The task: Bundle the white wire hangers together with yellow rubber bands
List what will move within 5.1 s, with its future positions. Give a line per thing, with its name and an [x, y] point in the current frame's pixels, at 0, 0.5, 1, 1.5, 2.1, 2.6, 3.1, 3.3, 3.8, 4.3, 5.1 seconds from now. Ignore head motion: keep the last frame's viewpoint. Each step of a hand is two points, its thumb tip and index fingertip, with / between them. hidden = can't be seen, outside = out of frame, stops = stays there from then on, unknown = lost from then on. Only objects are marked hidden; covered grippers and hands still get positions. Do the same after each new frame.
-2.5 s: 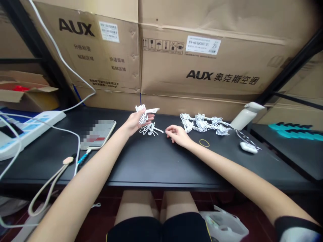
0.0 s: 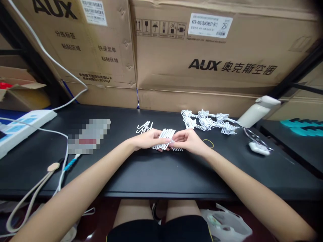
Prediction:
bunch of white wire hangers: [166, 139] [165, 140] [145, 120] [146, 122] [152, 126] [160, 133] [160, 132] [162, 134] [164, 139] [165, 141] [165, 142]
white wire hanger: [147, 128] [147, 128] [147, 128] [153, 133] [173, 132] [167, 132] [166, 131] [168, 134] hidden hidden hidden
left hand: [172, 141]/[174, 144] [173, 146]/[172, 145] [153, 118]/[155, 121] [153, 122]/[155, 124] [160, 128]/[162, 130] [167, 137]/[162, 139] [167, 134]/[167, 138] [168, 138]/[166, 142] [170, 144]/[165, 146] [171, 145]/[168, 150] [172, 149]/[167, 148]
right hand: [170, 147]/[170, 143] [168, 147]/[171, 144] [175, 127]/[174, 131] [163, 133]/[163, 133] [181, 138]/[182, 138] [175, 140]/[175, 140] [174, 138]/[174, 139] [172, 140]/[171, 141] [170, 142]/[172, 143] [169, 147]/[168, 147] [169, 150]/[169, 150]

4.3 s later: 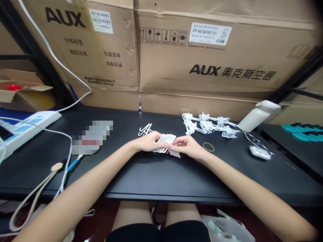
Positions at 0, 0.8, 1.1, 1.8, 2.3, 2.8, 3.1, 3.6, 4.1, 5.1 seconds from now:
bunch of white wire hangers: [166, 143] [166, 144] [166, 144] [166, 146] [165, 144] [144, 115] [142, 114] [153, 126] [157, 129] [164, 138]
white wire hanger: [148, 130] [148, 130] [148, 130] [148, 130] [148, 130] [148, 130] [147, 132] [173, 139] [177, 136] [172, 140]
left hand: [172, 147]/[169, 152] [172, 151]/[168, 150] [172, 150]/[168, 152] [171, 150]/[160, 150] [171, 149]/[165, 152] [148, 110]/[154, 114] [144, 108]/[150, 111] [160, 125]/[162, 129] [164, 130]/[165, 135] [172, 139]/[168, 142]
right hand: [170, 149]/[169, 149] [170, 152]/[170, 152] [170, 150]/[169, 154] [170, 155]/[169, 155] [167, 152]/[169, 153] [171, 134]/[170, 136] [155, 133]/[155, 133] [180, 143]/[182, 144] [184, 142]/[186, 142] [173, 141]/[173, 142]

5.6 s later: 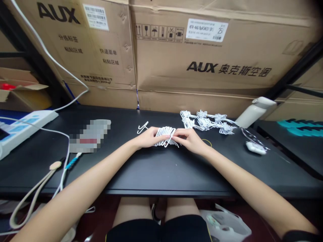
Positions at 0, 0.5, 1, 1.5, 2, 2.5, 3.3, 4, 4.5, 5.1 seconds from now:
right hand: [173, 138]/[172, 142] [174, 137]/[173, 141] [171, 138]/[171, 141] [169, 138]/[170, 140] [168, 142]/[171, 143] [170, 143]/[168, 147] [169, 141]/[166, 148] [168, 142]/[167, 146] stops

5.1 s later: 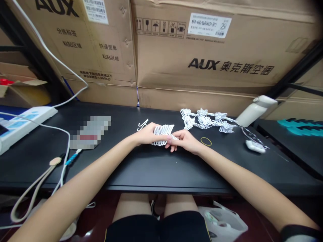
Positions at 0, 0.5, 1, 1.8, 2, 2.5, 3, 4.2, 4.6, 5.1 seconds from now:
bunch of white wire hangers: [163, 134] [162, 133] [162, 133] [159, 129] [146, 117] [141, 116] [147, 121] [158, 129] [159, 131] [159, 133]
white wire hanger: [143, 124] [143, 124] [143, 124] [143, 124] [143, 124] [138, 127] [168, 124] [165, 128] hidden hidden
left hand: [170, 140]/[167, 140] [169, 136]/[165, 139] [169, 136]/[165, 139] [167, 130]/[165, 134] [154, 115]/[155, 117] [147, 112]/[148, 115] [155, 119]/[156, 121] [165, 130]/[164, 134] [167, 130]/[165, 135] [167, 127]/[168, 134]
right hand: [167, 141]/[166, 145] [169, 135]/[165, 144] [169, 138]/[165, 143] [172, 129]/[168, 137] [172, 125]/[170, 129] [148, 130]/[148, 128] [177, 128]/[177, 128] [173, 132]/[171, 131] [169, 134]/[167, 132] [168, 133]/[168, 134]

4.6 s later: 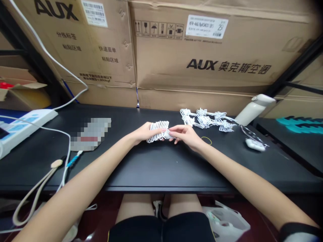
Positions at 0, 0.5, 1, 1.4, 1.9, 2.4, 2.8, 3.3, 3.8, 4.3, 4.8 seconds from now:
bunch of white wire hangers: [159, 131] [159, 133] [159, 133] [160, 130] [161, 133] [162, 135] [163, 139] [163, 139] stops
left hand: [167, 130]/[165, 135] [168, 127]/[168, 134] [168, 131]/[167, 135] [168, 129]/[166, 131] [170, 136]/[167, 135] [170, 143]/[167, 138] [170, 147]/[170, 141] [170, 147]/[169, 140] [165, 149]/[169, 138] [162, 148]/[162, 143] [163, 147]/[162, 143]
right hand: [169, 134]/[167, 132] [168, 133]/[168, 134] [167, 135]/[169, 136] [166, 139]/[166, 131] [168, 136]/[171, 137] [169, 139]/[170, 136] [169, 140]/[172, 131] [170, 144]/[167, 134] stops

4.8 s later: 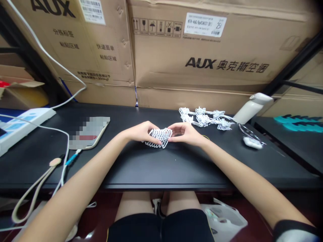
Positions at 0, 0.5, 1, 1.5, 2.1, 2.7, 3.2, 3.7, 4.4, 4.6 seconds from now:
bunch of white wire hangers: [159, 137] [160, 136] [161, 136] [164, 131] [170, 132] [168, 133] [160, 127] [160, 136] [158, 133] [158, 133]
left hand: [162, 145]/[160, 141] [165, 143]/[164, 139] [167, 146]/[167, 139] [165, 137]/[167, 130] [174, 137]/[179, 133] [170, 133]/[177, 126] [166, 122]/[169, 123] [169, 133]/[172, 135] [169, 130]/[169, 125] [167, 129]/[168, 122]
right hand: [170, 143]/[166, 132] [168, 141]/[165, 131] [169, 142]/[167, 132] [175, 117]/[176, 127] [172, 133]/[163, 122] [177, 126]/[165, 124] [174, 121]/[175, 118] [168, 130]/[168, 122] [163, 145]/[163, 121] [167, 138]/[163, 130]

